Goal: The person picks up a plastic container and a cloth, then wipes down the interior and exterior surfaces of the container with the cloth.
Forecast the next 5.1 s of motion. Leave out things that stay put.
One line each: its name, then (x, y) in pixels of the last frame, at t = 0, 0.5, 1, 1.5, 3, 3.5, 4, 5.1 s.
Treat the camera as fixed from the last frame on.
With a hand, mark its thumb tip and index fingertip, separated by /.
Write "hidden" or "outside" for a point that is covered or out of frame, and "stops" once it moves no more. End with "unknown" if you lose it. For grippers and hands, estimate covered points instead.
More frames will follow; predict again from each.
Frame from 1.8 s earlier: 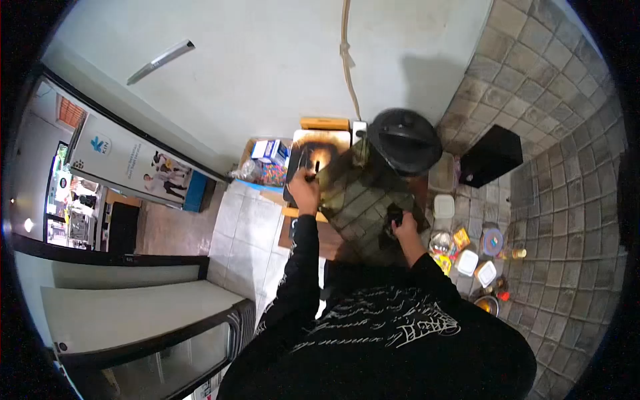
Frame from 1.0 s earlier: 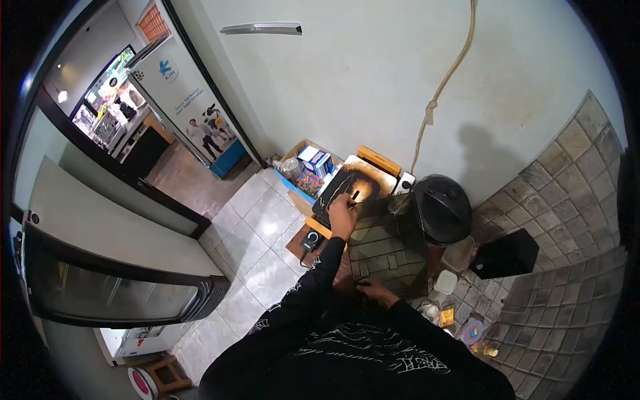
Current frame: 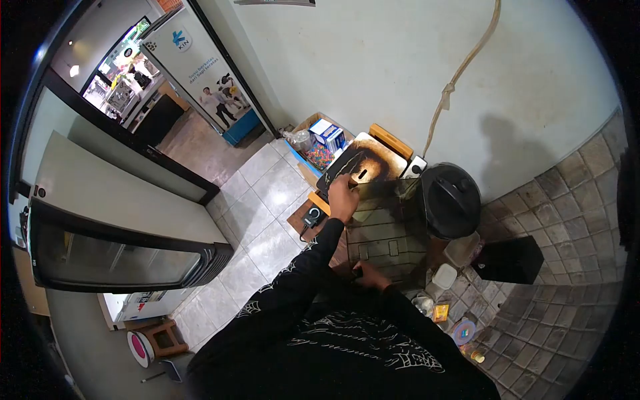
smoky green transparent plastic container: (386, 236) (384, 233) (385, 235) (387, 235) (360, 253) (265, 245) (216, 266) (217, 252)
dark striped cloth: (354, 276) (354, 280) (352, 275) (378, 283) (406, 333) (287, 295) (164, 251) (178, 267)
left hand: (357, 190)/(353, 184) (358, 187)/(353, 181) (356, 188)/(353, 182) (356, 187)/(352, 171) (315, 259)/(320, 233) (226, 279)/(225, 248) (191, 299)/(188, 269) (192, 285)/(191, 261)
right hand: (351, 281)/(353, 266) (355, 273)/(350, 263) (353, 278)/(353, 266) (393, 287)/(390, 271) (423, 344)/(419, 335) (285, 333)/(296, 316) (171, 264)/(154, 236) (196, 295)/(187, 270)

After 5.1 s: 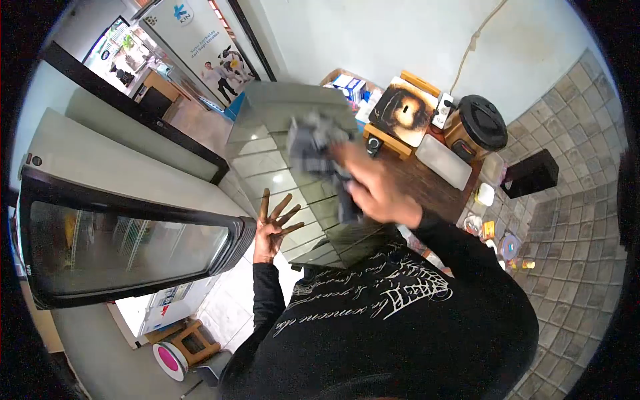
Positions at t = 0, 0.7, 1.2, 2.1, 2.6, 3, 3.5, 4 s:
smoky green transparent plastic container: (305, 178) (302, 188) (296, 178) (299, 192) (325, 177) (360, 172) (385, 147) (410, 134)
dark striped cloth: (322, 155) (308, 119) (355, 185) (359, 178) (396, 197) (425, 188) (453, 180) hidden
left hand: (274, 228)/(266, 200) (272, 238)/(263, 200) (271, 234)/(262, 196) (272, 247)/(259, 213) (286, 233)/(276, 197) (313, 217)/(303, 182) (345, 190)/(330, 159) (377, 169)/(366, 142)
right hand: (353, 187)/(338, 154) (326, 118)/(321, 101) (357, 230)/(340, 205) (361, 179)/(359, 168) (402, 178)/(387, 179) (412, 139)/(402, 141) (446, 167)/(434, 167) (444, 129)/(432, 125)

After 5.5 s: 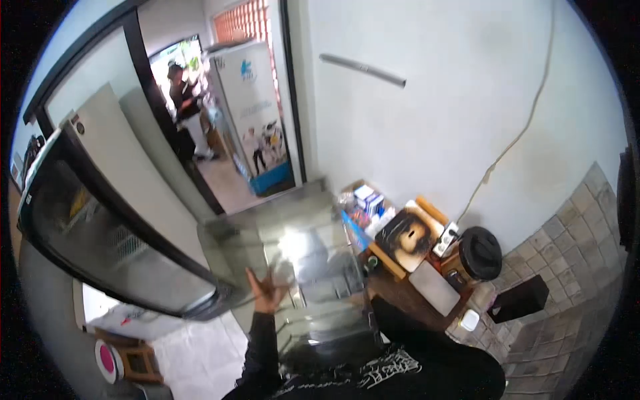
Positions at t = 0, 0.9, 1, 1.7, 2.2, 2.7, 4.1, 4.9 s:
smoky green transparent plastic container: (295, 275) (306, 278) (304, 277) (285, 262) (288, 301) (303, 292) (342, 293) (244, 351)
dark striped cloth: (338, 275) (385, 305) (387, 292) (339, 278) (346, 263) (371, 287) (396, 233) (235, 305)
left hand: (242, 274)/(272, 257) (254, 292)/(284, 256) (251, 289)/(281, 251) (214, 288)/(239, 251) (224, 292)/(262, 272) (252, 296)/(280, 275) (322, 312)/(301, 261) outside
right hand: (359, 276)/(354, 261) (395, 302)/(379, 289) (400, 295)/(380, 281) (359, 268)/(332, 263) (362, 243)/(338, 245) (388, 275)/(371, 275) (382, 262)/(367, 263) (238, 294)/(224, 297)

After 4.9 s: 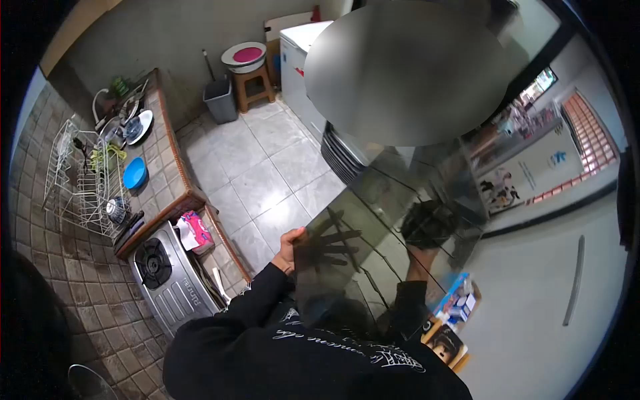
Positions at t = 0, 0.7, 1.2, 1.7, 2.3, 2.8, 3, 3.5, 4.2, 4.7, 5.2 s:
smoky green transparent plastic container: (385, 238) (290, 140) (266, 76) (271, 50) (300, 33) (308, 34) (308, 33) (308, 28) stops
dark striped cloth: (428, 224) (303, 128) (290, 59) (293, 38) (325, 28) (328, 22) (326, 15) (325, 18) (318, 16) (288, 29) (280, 20)
left hand: (300, 226)/(298, 242) (229, 125)/(233, 123) (235, 46)/(242, 57) (246, 23)/(256, 34) (285, 11)/(289, 19) (293, 15)/(298, 22) (294, 18)/(299, 22) (301, 5)/(303, 7) (302, 12)/(303, 9) (302, 8)/(305, 5) (278, 19)/(277, 26)
right hand: (442, 228)/(434, 212) (313, 127)/(304, 124) (299, 55)/(295, 58) (298, 33)/(297, 38) (321, 28)/(320, 31) (327, 20)/(325, 24) (323, 13)/(324, 19) (318, 19)/(323, 20) (314, 15)/(321, 17) (291, 25)/(292, 33) (277, 17)/(286, 24)

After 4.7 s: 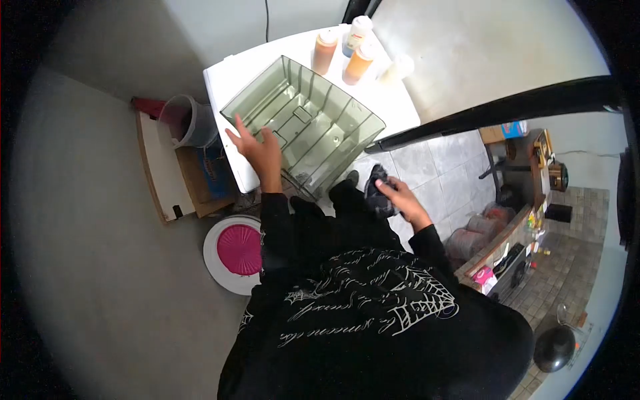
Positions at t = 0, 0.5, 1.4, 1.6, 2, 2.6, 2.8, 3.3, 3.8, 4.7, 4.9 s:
dark striped cloth: (379, 192) (384, 213) (300, 219) (292, 196) (249, 153) (240, 142) (234, 114) (251, 107) (259, 131) (274, 145) (279, 141)
left hand: (263, 131)/(235, 119) (350, 217)/(358, 217) (291, 220)/(288, 216) (275, 192)/(276, 184) (236, 147)/(236, 138) (244, 146)/(236, 140) (244, 121)/(236, 112) (264, 118)/(254, 112) (276, 123)/(262, 125) (281, 143)/(266, 139) (280, 137)/(263, 134)
right hand: (377, 182)/(377, 182) (386, 225)/(379, 196) (400, 219)/(399, 195) (343, 201)/(346, 180) (324, 191)/(334, 177) (314, 190)/(324, 177) (316, 189)/(325, 177) (331, 183)/(340, 168) (343, 182)/(350, 164) (347, 176)/(352, 160) (346, 174)/(351, 156)

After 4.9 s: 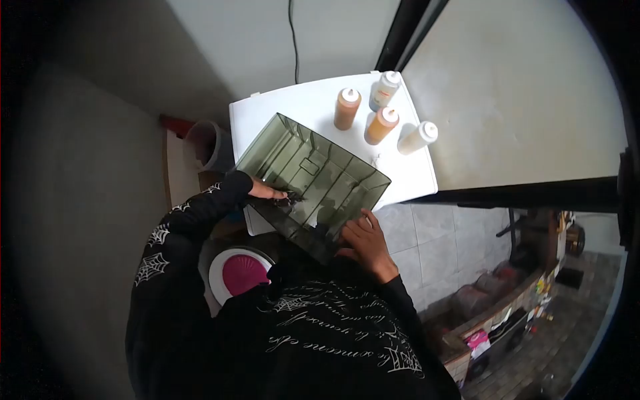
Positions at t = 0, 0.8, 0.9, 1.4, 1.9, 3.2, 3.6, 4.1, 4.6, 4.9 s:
smoky green transparent plastic container: (314, 185) (311, 181) (311, 181) (310, 186) (299, 180) (324, 184) (331, 181) (331, 185) stops
dark striped cloth: (287, 198) (282, 197) (279, 198) (244, 205) (326, 229) (277, 164) (275, 179) (282, 177) (286, 160) (284, 180)
left hand: (287, 197)/(275, 185) (292, 197)/(278, 169) (295, 199)/(276, 177) (227, 217)/(237, 205) (300, 249)/(306, 220) (262, 141)/(262, 141) (262, 144)/(262, 145) (265, 144)/(264, 145) stops
right hand: (339, 252)/(346, 237) (334, 254)/(340, 241) (335, 255)/(340, 242) (337, 258)/(339, 244) (321, 259)/(321, 232) (275, 169)/(278, 163) (281, 177)/(281, 172) (282, 175)/(280, 173) (288, 160)/(289, 159) (276, 184)/(278, 185)

